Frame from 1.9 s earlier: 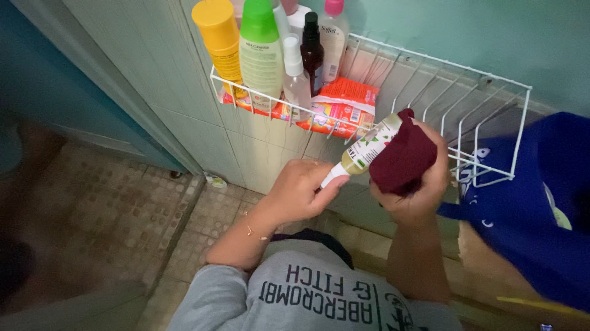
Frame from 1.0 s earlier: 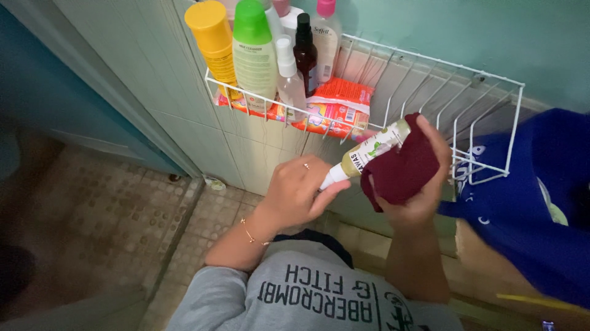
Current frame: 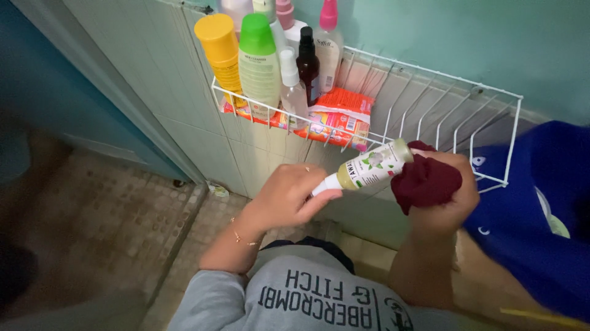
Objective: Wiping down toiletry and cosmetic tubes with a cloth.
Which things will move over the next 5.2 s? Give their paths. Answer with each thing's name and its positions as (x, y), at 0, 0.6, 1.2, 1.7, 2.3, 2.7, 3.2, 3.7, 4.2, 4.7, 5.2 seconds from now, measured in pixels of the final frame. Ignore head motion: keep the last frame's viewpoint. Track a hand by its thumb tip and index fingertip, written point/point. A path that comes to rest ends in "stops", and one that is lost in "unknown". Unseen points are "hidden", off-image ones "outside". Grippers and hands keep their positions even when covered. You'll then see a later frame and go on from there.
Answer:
yellowish Tawas spray bottle with white cap: (368, 168) hidden hidden (312, 83) stops
maroon cloth: (426, 181) (366, 95) (346, 97) (334, 98) (339, 100) (342, 100) (352, 96) (409, 151) (496, 218) outside outside
left hand: (338, 196)/(319, 190) (333, 79)/(333, 62) (338, 62)/(335, 54) (281, 54)/(290, 50) (293, 56)/(304, 48) (287, 65)/(295, 56) (295, 70)/(305, 47) (388, 189)/(393, 149) (454, 206)/(487, 196) outside outside
right hand: (413, 163)/(421, 161) (355, 106)/(364, 56) (330, 89)/(338, 61) (338, 112)/(340, 79) (336, 111)/(342, 83) (344, 111)/(341, 75) (364, 104)/(354, 61) (404, 162)/(408, 131) (482, 217)/(502, 202) outside outside

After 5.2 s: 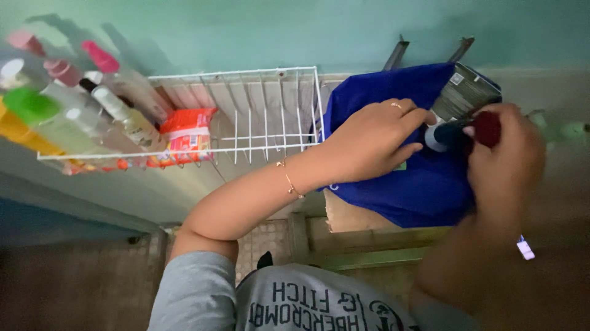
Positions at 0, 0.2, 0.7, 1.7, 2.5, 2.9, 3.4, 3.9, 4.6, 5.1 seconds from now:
maroon cloth: (486, 130) (499, 148) (360, 215) (208, 209) (178, 209) (180, 193) (172, 178) (167, 182) (181, 180) (165, 194)
dark blue tube with black cap: (452, 135) (457, 129) (328, 206) (213, 234) (130, 189) (125, 187) (126, 189) (127, 201) (133, 205) (130, 214)
left hand: (417, 150)/(432, 118) (427, 163)/(453, 102) (322, 228)/(328, 155) (205, 231)/(206, 200) (136, 199)/(158, 156) (140, 204)/(147, 158) (139, 208)/(148, 159) (139, 204)/(151, 160) (138, 221)/(153, 169) (139, 225)/(153, 174)
right hand: (470, 130)/(486, 120) (476, 143)/(490, 136) (339, 241)/(385, 194) (213, 212)/(191, 187) (189, 217)/(172, 195) (189, 196)/(173, 167) (177, 186)/(163, 156) (180, 192)/(158, 171) (187, 189)/(173, 163) (174, 189)/(159, 178)

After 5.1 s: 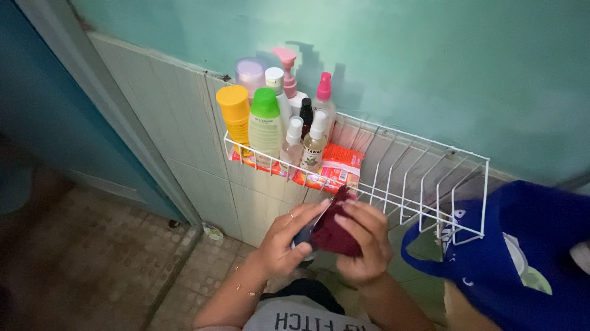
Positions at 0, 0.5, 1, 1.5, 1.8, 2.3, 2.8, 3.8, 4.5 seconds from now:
maroon cloth: (335, 229) (319, 228) (303, 232) (294, 232) (319, 209) (310, 208) (303, 222) (286, 229) (279, 245)
dark blue tube with black cap: (306, 235) (309, 215) (300, 204) (291, 206) (295, 223) (291, 220) (287, 219) (288, 211) (278, 207)
left hand: (310, 248)/(322, 204) (304, 230)/(314, 195) (280, 214)/(301, 192) (271, 210)/(294, 191) (280, 220)/(306, 203) (273, 214)/(302, 201) (267, 212)/(295, 197) (266, 215)/(290, 195) (250, 205)/(285, 190)
right hand: (338, 226)/(342, 216) (329, 237)/(319, 225) (309, 247)/(298, 235) (288, 250)/(289, 233) (309, 207)/(319, 198) (305, 208)/(303, 197) (301, 225)/(295, 214) (279, 246)/(270, 241) (275, 253)/(266, 250)

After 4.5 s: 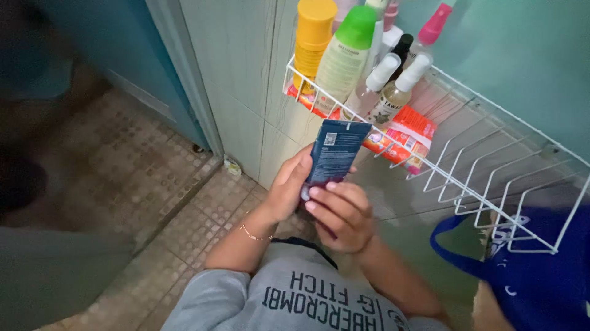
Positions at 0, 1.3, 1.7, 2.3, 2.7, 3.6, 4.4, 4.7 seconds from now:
maroon cloth: (322, 203) (349, 177) (355, 172) (365, 161) (343, 176) (346, 176) (328, 194) (363, 173)
dark blue tube with black cap: (331, 164) (330, 166) (326, 171) (324, 174) (327, 166) (327, 173) (338, 165) (330, 190)
left hand: (304, 154)/(340, 147) (303, 162)/(331, 154) (299, 160)/(332, 155) (302, 164)/(340, 157) (307, 157)/(333, 147) (314, 163)/(338, 153) (314, 162)/(337, 150) (323, 176)/(347, 166)
right hand: (314, 210)/(310, 205) (325, 198)/(312, 187) (351, 174)/(350, 159) (353, 167)/(369, 151) (341, 190)/(336, 173) (343, 183)/(342, 168) (319, 206)/(315, 196) (351, 180)/(356, 165)

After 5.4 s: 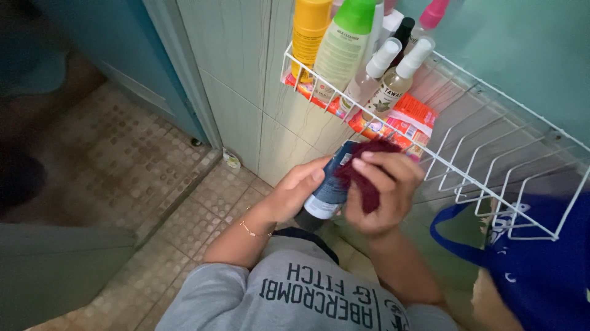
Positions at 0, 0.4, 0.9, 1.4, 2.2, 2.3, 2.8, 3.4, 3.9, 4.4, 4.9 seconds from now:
maroon cloth: (366, 170) (335, 193) (341, 201) (386, 184) (353, 189) (340, 202) (355, 187) (385, 217) (409, 219) (408, 208) (418, 180)
dark blue tube with black cap: (330, 187) (342, 164) (352, 168) (347, 193) (346, 175) (347, 171) (351, 166) (373, 193) (382, 202) (381, 192) (391, 170)
left hand: (320, 171)/(347, 165) (312, 166)/(340, 154) (321, 162)/(351, 159) (333, 180)/(363, 182) (323, 172)/(351, 164) (317, 170)/(343, 165) (324, 173)/(346, 166) (349, 203)/(364, 193) (364, 217)/(378, 200) (362, 203)/(376, 188) (371, 174)/(390, 165)
right hand: (352, 179)/(357, 164) (318, 214)/(316, 205) (322, 221)/(322, 210) (372, 193)/(381, 179) (337, 209)/(336, 200) (322, 218)/(319, 213) (338, 214)/(340, 199) (367, 244)/(371, 237) (389, 244)/(395, 237) (386, 231)/(394, 225) (384, 206)/(390, 192)

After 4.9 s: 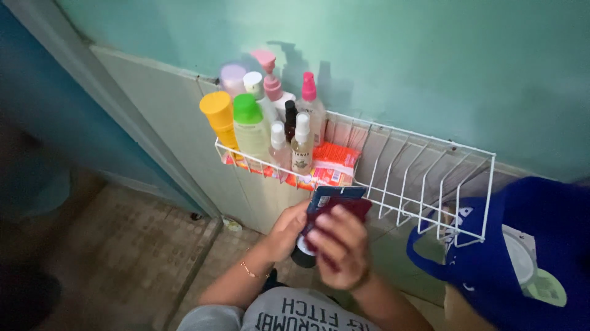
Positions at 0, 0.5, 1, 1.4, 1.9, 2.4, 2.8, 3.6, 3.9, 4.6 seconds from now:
maroon cloth: (343, 212) (337, 202) (348, 231) (363, 240) (340, 262) (307, 278) (360, 263) (352, 274) (339, 287) (346, 275)
dark blue tube with black cap: (324, 206) (320, 193) (350, 213) (335, 271) (330, 238) (301, 233) (343, 255) (333, 270) (335, 248) (330, 254)
left hand: (301, 215)/(327, 201) (293, 206)/(325, 192) (324, 240)/(340, 231) (330, 255)/(348, 232) (312, 262)/(334, 230) (277, 251)/(315, 223) (338, 286)/(339, 235) (340, 287)/(332, 259) (342, 285)/(338, 252) (321, 289)/(332, 238)
right hand: (321, 242)/(316, 230) (318, 230)/(313, 217) (329, 260)/(323, 245) (353, 264)/(353, 244) (330, 276)/(333, 253) (301, 312)/(297, 284) (364, 270)/(363, 236) (356, 289)/(354, 257) (333, 305)/(333, 278) (344, 294)/(341, 264)

